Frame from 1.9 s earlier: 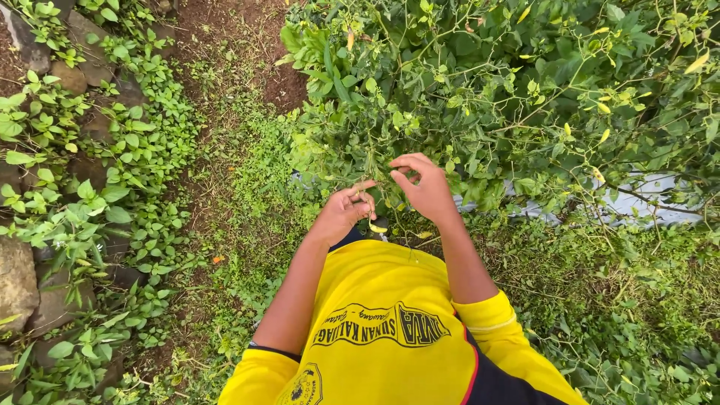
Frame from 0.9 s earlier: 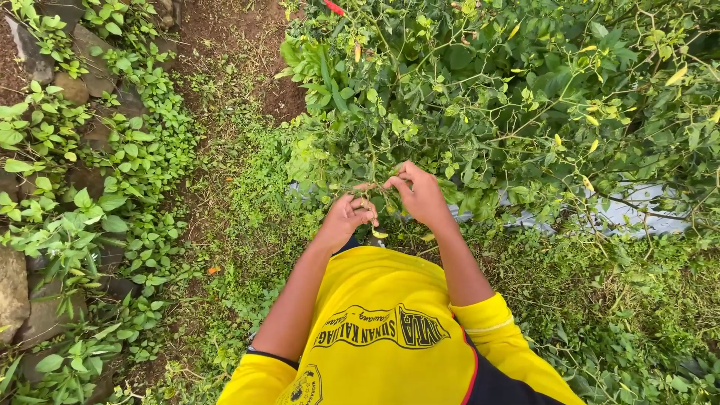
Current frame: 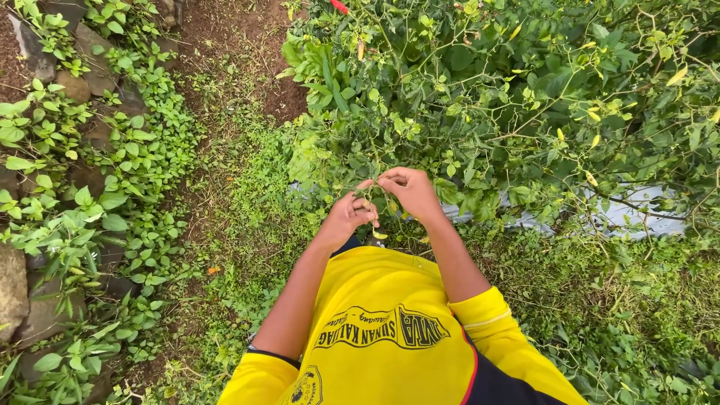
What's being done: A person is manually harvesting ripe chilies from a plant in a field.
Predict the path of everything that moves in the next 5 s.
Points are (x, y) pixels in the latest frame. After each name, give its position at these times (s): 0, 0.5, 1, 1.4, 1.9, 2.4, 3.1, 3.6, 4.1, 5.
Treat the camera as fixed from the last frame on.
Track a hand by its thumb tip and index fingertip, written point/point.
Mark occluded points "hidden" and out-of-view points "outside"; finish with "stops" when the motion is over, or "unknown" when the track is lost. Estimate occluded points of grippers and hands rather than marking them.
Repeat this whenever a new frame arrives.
chili branch with pale yellow peppers: (386, 202) (365, 198) (377, 199) (374, 206) (364, 208) (388, 93) stops
left hand: (373, 216)/(372, 180) (363, 209)/(360, 178) (353, 200)/(354, 183) (346, 200)/(350, 187) (347, 200)/(350, 196) (347, 175)/(345, 161) (367, 200)/(363, 193) (363, 199)/(362, 193) (366, 196)/(365, 192) (367, 194)/(365, 192)
right hand: (382, 182)/(379, 176) (410, 166)/(405, 163) (408, 189)/(399, 186) (388, 184)/(385, 177) (375, 186)/(376, 179) (377, 194)/(375, 190) (379, 189)/(376, 188) (373, 198)/(368, 192) (376, 189)/(373, 190) (375, 188)/(375, 192)

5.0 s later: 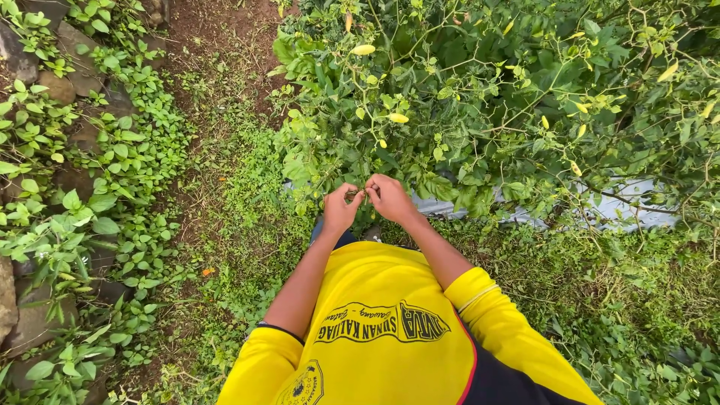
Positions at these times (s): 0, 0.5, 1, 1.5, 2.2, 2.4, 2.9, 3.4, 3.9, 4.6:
left hand: (362, 192)/(359, 190) (362, 190)/(360, 187) (358, 185)/(358, 185) (362, 191)/(362, 185) (363, 191)/(366, 185) (357, 191)/(354, 176) (300, 185)/(295, 172) (340, 211)/(346, 205) (350, 210)/(339, 198) (346, 204)/(338, 193)
right hand: (370, 187)/(369, 190) (370, 187)/(370, 190) (371, 190)/(366, 181) (370, 189)/(370, 185) (383, 184)/(383, 172) (386, 182)/(384, 171) (392, 174)/(389, 169) (367, 203)/(362, 201) (347, 195)/(344, 184) (353, 191)/(353, 183)

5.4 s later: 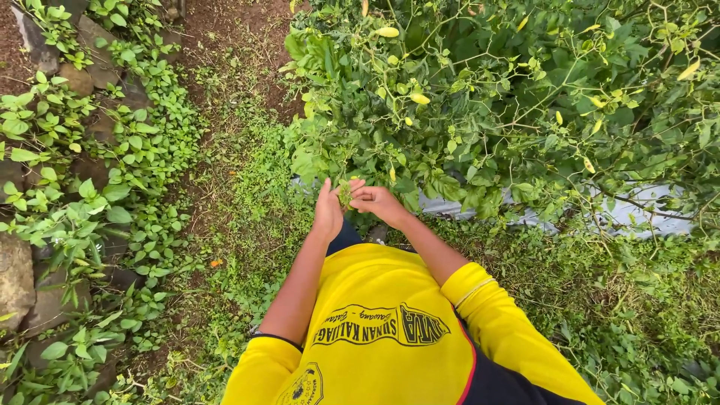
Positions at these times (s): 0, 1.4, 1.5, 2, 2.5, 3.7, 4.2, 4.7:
leafy green chili sprig: (345, 196) (354, 196) (353, 196) (358, 191) (361, 194) (359, 201) stops
left hand: (327, 179)/(346, 182) (349, 198)/(350, 185) (347, 197)/(349, 184) (353, 194)/(352, 183) (357, 190)/(353, 186) (354, 203)/(355, 193) stops
right hand: (351, 202)/(347, 197) (369, 200)/(361, 197) (369, 202)/(362, 194) (359, 197)/(367, 186) (363, 199)/(358, 191) (357, 205)/(358, 199) (358, 205)/(361, 202) (356, 205)/(361, 204)

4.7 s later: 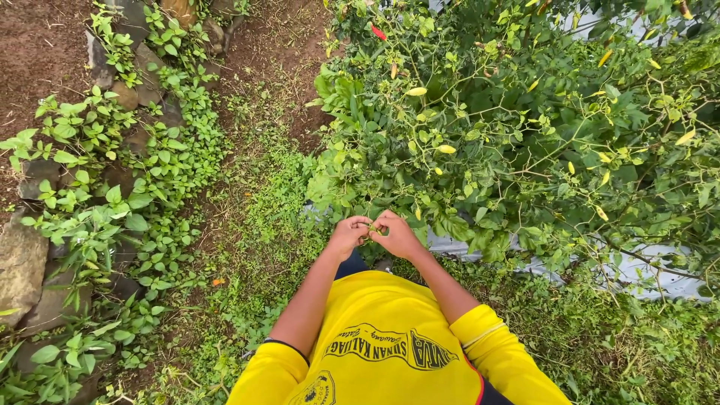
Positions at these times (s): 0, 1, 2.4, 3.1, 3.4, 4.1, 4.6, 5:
chili branch with pale yellow peppers: (422, 129) (422, 129) (422, 129) (422, 129) (397, 129) (370, 153) (372, 146) (387, 143)
left hand: (369, 232)/(370, 223) (346, 222)/(348, 217) (309, 127)/(318, 121) (379, 88)/(385, 73) (372, 100)/(374, 99) (352, 141)/(351, 142) (359, 132)/(356, 136) (357, 108)/(370, 116)
right hand: (371, 232)/(375, 232) (382, 234)/(381, 235) (336, 194)/(336, 191) (321, 172)/(323, 170) (315, 174)/(317, 172) (341, 149)/(361, 148) (351, 144)/(365, 141) (368, 140)/(376, 137)

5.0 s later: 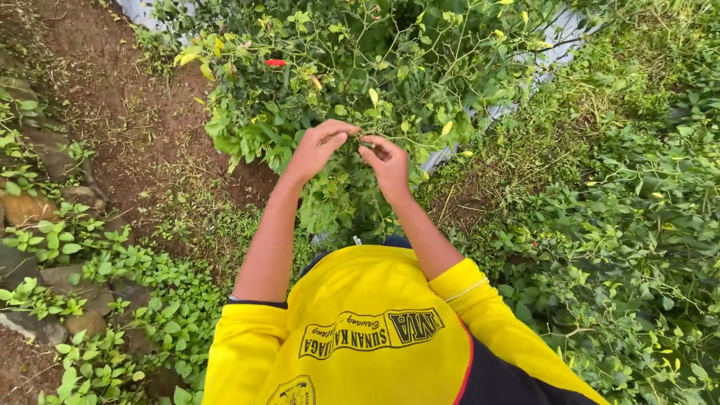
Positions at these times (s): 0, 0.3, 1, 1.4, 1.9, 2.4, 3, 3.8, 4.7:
chili branch with pale yellow peppers: (389, 135) (387, 135) (381, 124) (383, 132) (384, 133) (378, 123) stops
left hand: (344, 134)/(356, 129) (350, 136)/(354, 125) (346, 125)/(348, 121) (346, 131)/(352, 124) (341, 132)/(351, 123) (341, 126)/(347, 114) (332, 165)/(329, 152) (294, 190)/(281, 177) (291, 161)/(291, 156)
right hand: (360, 148)/(361, 139) (356, 144)/(361, 141) (357, 150)/(362, 140) (354, 134)/(364, 129) (351, 134)/(355, 132) (357, 130)/(354, 124) (354, 180)/(357, 168) (359, 205)/(356, 201) (349, 202)/(341, 199)

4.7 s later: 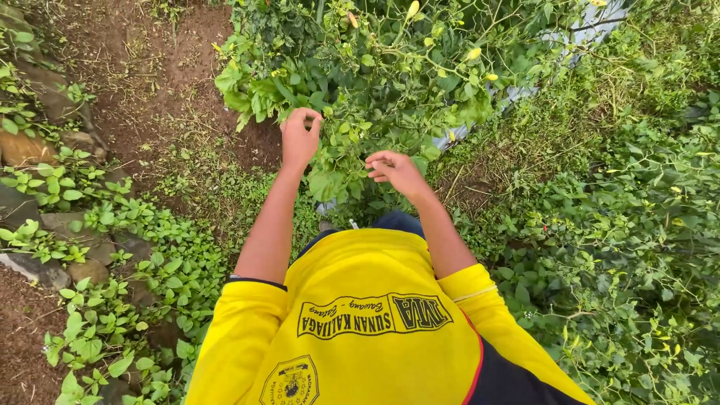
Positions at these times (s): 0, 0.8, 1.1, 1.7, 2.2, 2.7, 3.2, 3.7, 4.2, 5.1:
leafy green chili sprig: (343, 127) (349, 151) (350, 157) (356, 163) (362, 176) (364, 175) (366, 178) (353, 153) (351, 146) (347, 147)
left hand: (318, 116)/(317, 111) (335, 153)/(337, 146) (343, 167)/(349, 161) (344, 174)/(352, 168) (351, 183)/(357, 177) (353, 186)/(359, 181) (356, 187)/(362, 182) (339, 164)/(342, 155) (323, 144)/(328, 141) (320, 142)/(325, 140)
right hand: (375, 164)/(367, 161) (364, 152)/(358, 150) (354, 153)/(352, 147) (357, 160)/(358, 155) (362, 145)/(367, 141) (360, 149)/(366, 148) (360, 150)/(370, 154) (364, 134)/(374, 126) (374, 149)/(371, 146) (339, 165)/(355, 147)

